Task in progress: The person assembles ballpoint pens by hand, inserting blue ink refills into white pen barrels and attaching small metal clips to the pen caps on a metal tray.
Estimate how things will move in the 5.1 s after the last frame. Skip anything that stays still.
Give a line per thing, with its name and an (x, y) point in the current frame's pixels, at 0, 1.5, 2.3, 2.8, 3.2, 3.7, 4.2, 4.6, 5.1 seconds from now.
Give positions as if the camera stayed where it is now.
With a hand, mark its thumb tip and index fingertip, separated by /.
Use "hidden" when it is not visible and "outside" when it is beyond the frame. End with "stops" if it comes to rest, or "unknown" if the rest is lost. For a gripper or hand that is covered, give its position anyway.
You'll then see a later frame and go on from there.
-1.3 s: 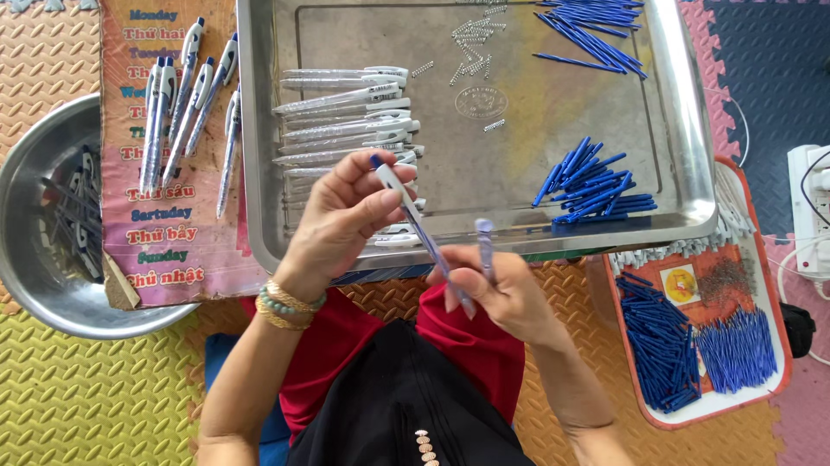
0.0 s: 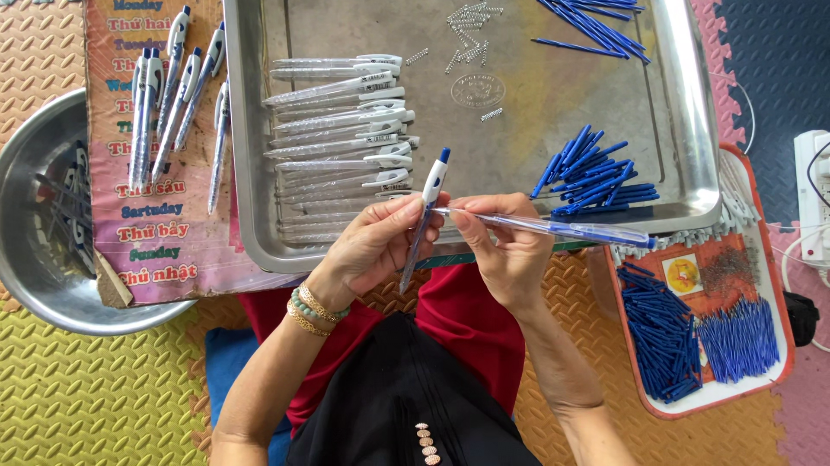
clear pen with blue grip: (545, 227) (591, 144) (570, 50) (640, 20) (679, 37) (606, 82) (702, 40) (688, 31) (648, 133)
white and clear click pen: (424, 220) (443, 209) (445, 215) (423, 217) (409, 210) (407, 200) (405, 131) (417, 74) (308, 117)
blue plastic plunger tube: (445, 155) (475, 148) (502, 123) (562, 88) (604, 106) (546, 179) (546, 179) hidden hidden
thin blue ink refill: hidden hidden hidden (509, 139) (497, 143) (495, 139) (565, 93) (586, 71) (574, 52)
left hand: (417, 204)/(439, 195) (449, 183)/(465, 170) (457, 188)/(482, 159) (451, 185)/(475, 169) (445, 180)/(469, 165) (443, 173)/(457, 156) (445, 128)/(430, 136) (440, 75)/(441, 101) (364, 122)/(364, 103)
right hand: (452, 210)/(469, 206) (527, 124)/(500, 143) (527, 67)/(519, 91) (591, 41)/(571, 69) (627, 61)/(612, 84) (565, 119)/(549, 113) (634, 55)/(626, 60) (647, 36)/(639, 38) (662, 50)/(645, 44)

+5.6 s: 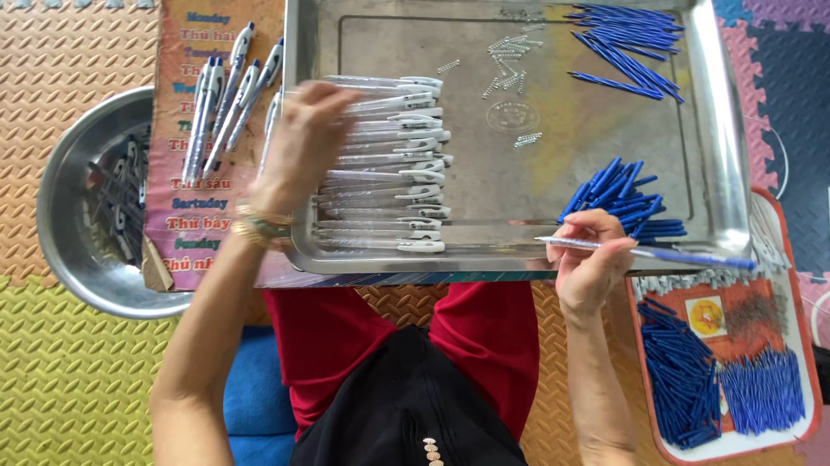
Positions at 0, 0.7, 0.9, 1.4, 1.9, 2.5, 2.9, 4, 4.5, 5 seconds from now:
clear pen with blue grip: (648, 252) (638, 283) (633, 288) (617, 284) (564, 246) (552, 246) (553, 244) (551, 149) (578, 78) (659, 161)
white and clear click pen: (268, 136) (268, 136) (258, 153) (330, 208) (429, 243) (442, 245) (444, 245) (452, 245) (447, 260) (451, 257)
blue plastic plunger tube: hidden hidden hidden (329, 113) (436, 169) (451, 177) (454, 178) (480, 179) (515, 152) (628, 187)
left hand: (355, 119)/(365, 100) (266, 148)/(266, 143) (282, 141)/(263, 150) (337, 207)/(359, 169) (428, 238)/(448, 207) (446, 248)/(462, 213) (450, 249)/(465, 214) (458, 246)/(473, 215) (452, 254)/(476, 226) (455, 252)/(479, 228)
right hand: (635, 244)/(570, 220) (605, 275)/(559, 247) (594, 271)/(558, 256) (533, 256)/(547, 259) (476, 234)/(488, 230) (469, 229)/(480, 230) (468, 228)/(479, 228) (496, 165)/(480, 159) (539, 106)/(538, 128) (638, 174)/(651, 179)

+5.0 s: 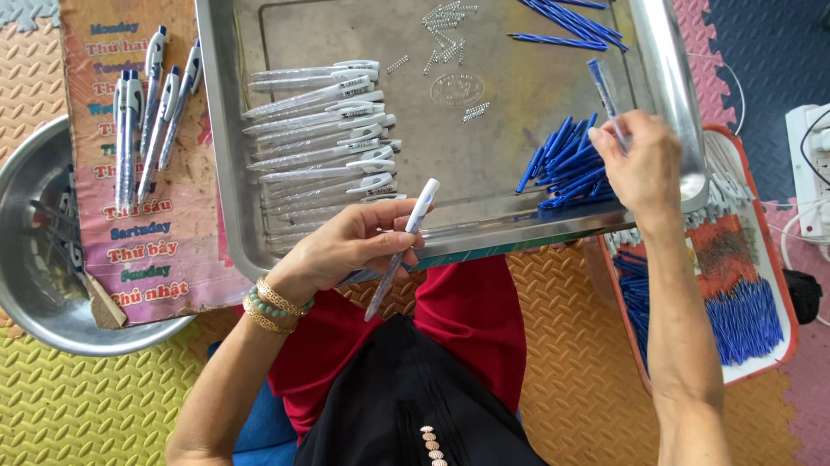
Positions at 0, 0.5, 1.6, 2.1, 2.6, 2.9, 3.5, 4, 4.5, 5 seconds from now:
clear pen with blue grip: (610, 114) (502, 131) (518, 114) (513, 102) (538, 90) (524, 91) (552, 73) (584, 27) (490, 32) (478, 25)
white and clear click pen: (402, 249) (411, 161) (412, 108) (398, 93) (404, 100) (436, 141) (425, 122) (337, 192) (324, 203) (324, 203)
thin blue ink refill: hidden hidden (462, 134) (484, 116) (519, 107) (509, 110) (538, 89) (568, 52) hidden hidden
left hand: (411, 242)/(436, 212) (410, 165)/(425, 166) (413, 126)/(420, 127) (390, 99)/(400, 105) (426, 78)/(411, 105) (451, 148)/(460, 147) (450, 136)/(437, 122) (349, 206)/(353, 176) (316, 232)/(316, 204) (310, 226)/(305, 208)
right hand: (592, 131)/(605, 133) (470, 124)/(448, 137) (480, 126)/(471, 119) (492, 135)/(488, 125) (540, 109)/(546, 104) (529, 115)/(531, 104) (553, 96)/(562, 82) (587, 45)/(588, 45) (486, 58)/(496, 48) (469, 51)/(465, 58)

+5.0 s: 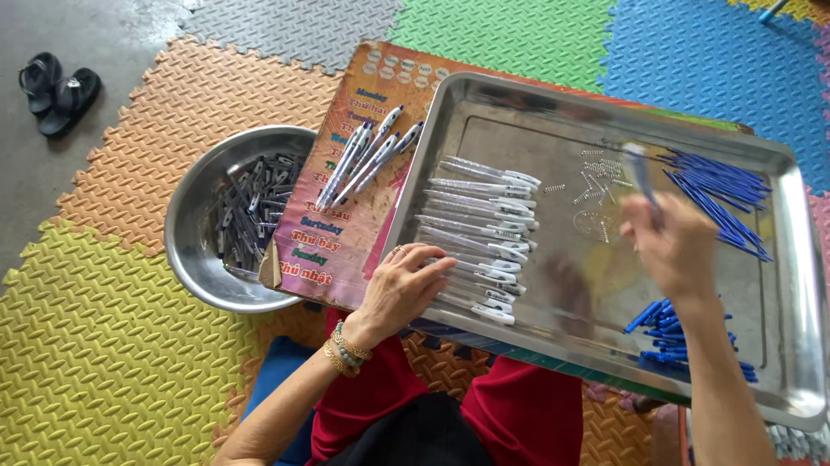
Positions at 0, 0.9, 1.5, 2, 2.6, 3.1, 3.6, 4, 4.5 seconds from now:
clear pen with blue grip: (646, 188) (685, 389) (671, 383) (613, 334) (615, 340) (543, 388) (662, 341) (616, 262) (635, 264)
white and clear click pen: (392, 155) (391, 151) (418, 213) (498, 292) (503, 301) (509, 300) (505, 292) (511, 311) (511, 301)
blue plastic plunger tube: hidden hidden (432, 145) (527, 235) (534, 244) (543, 241) (546, 238) hidden hidden
left hand: (446, 276)/(452, 261) (387, 157)/(380, 153) (419, 225)/(435, 195) (498, 298)/(517, 279) (510, 306)/(528, 278) (519, 299)/(529, 271) (511, 291)/(528, 270) (521, 310)/(542, 286) (519, 305)/(542, 276)
right hand: (630, 202)/(623, 205) (700, 391)/(635, 366) (604, 341)/(624, 350) (526, 295)/(543, 297) (539, 299)/(553, 303) (513, 315)/(517, 313) (606, 299)/(572, 305) (570, 264)/(554, 251) (578, 259)/(564, 264)

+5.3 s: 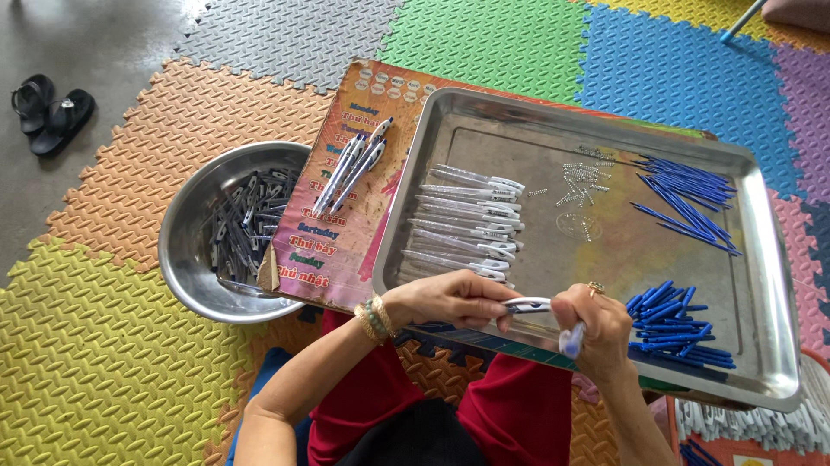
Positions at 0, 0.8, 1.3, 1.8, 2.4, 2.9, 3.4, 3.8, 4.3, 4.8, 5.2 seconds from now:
clear pen with blue grip: (573, 337) (709, 281) (693, 295) (614, 272) (653, 278) (669, 263) (742, 217) (653, 221) (627, 323) (583, 338) (576, 335)
white and clear click pen: (493, 307) (489, 278) (519, 270) (530, 230) (530, 236) (504, 250) (541, 199) (477, 183) (475, 184) (470, 190) (470, 190)
thin blue ink refill: hidden hidden hidden (568, 263) (575, 264) (594, 268) (682, 229) hidden hidden hidden hidden
left hand: (503, 311)/(530, 307) (505, 284)/(529, 269) (530, 278)/(543, 269) (529, 226)/(532, 241) (553, 260)/(557, 241) (519, 265)/(519, 260) (555, 208)/(549, 203) (493, 205)/(506, 191) (496, 205)/(504, 189) (511, 338)/(532, 304) (416, 394)/(415, 392)
right hand: (555, 301)/(565, 320) (679, 271)/(669, 317) (636, 292)/(619, 278) (580, 264)/(564, 259) (612, 271)/(599, 274) (622, 268)/(610, 272) (697, 229)/(700, 223) (667, 235)/(660, 219) (603, 297)/(570, 283) (564, 298)/(569, 285) (556, 298)/(564, 289)

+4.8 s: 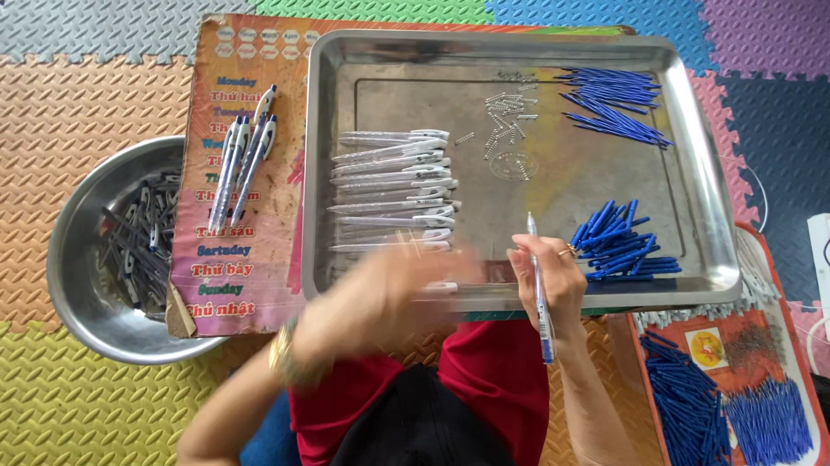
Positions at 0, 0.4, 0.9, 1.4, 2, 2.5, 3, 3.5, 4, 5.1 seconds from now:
clear pen with blue grip: (539, 287) (532, 286) (529, 283) (523, 300) (523, 306) (520, 304) (514, 304) (533, 300) (508, 292) (468, 352)
white and clear click pen: (254, 171) (254, 171) (254, 171) (268, 166) (287, 193) (291, 190) (257, 192) (371, 278) (401, 286) (406, 285)
white and clear click pen: (254, 132) (254, 132) (254, 132) (275, 129) (294, 147) (290, 146) (266, 160) stops
white and clear click pen: (233, 173) (233, 173) (233, 173) (246, 164) (256, 191) (255, 191) (199, 215) stops
white and clear click pen: (223, 175) (223, 175) (223, 175) (236, 167) (250, 194) (251, 192) (210, 211) stops
left hand: (464, 325)/(480, 278) (395, 365)/(394, 364) (361, 271)/(364, 273) (272, 169)/(260, 153) (292, 203)/(278, 197) (298, 196)/(280, 193) (265, 198)/(272, 198) (366, 279)/(381, 233) (402, 294)/(414, 251) (412, 287)/(422, 254)
right hand: (513, 250)/(515, 236) (505, 252)/(511, 241) (502, 250)/(502, 243) (492, 269)/(495, 257) (489, 272)/(493, 262) (488, 271)/(490, 261) (487, 267)/(489, 258) (500, 289)/(470, 272) (427, 278)/(440, 276) (411, 286)/(418, 288)

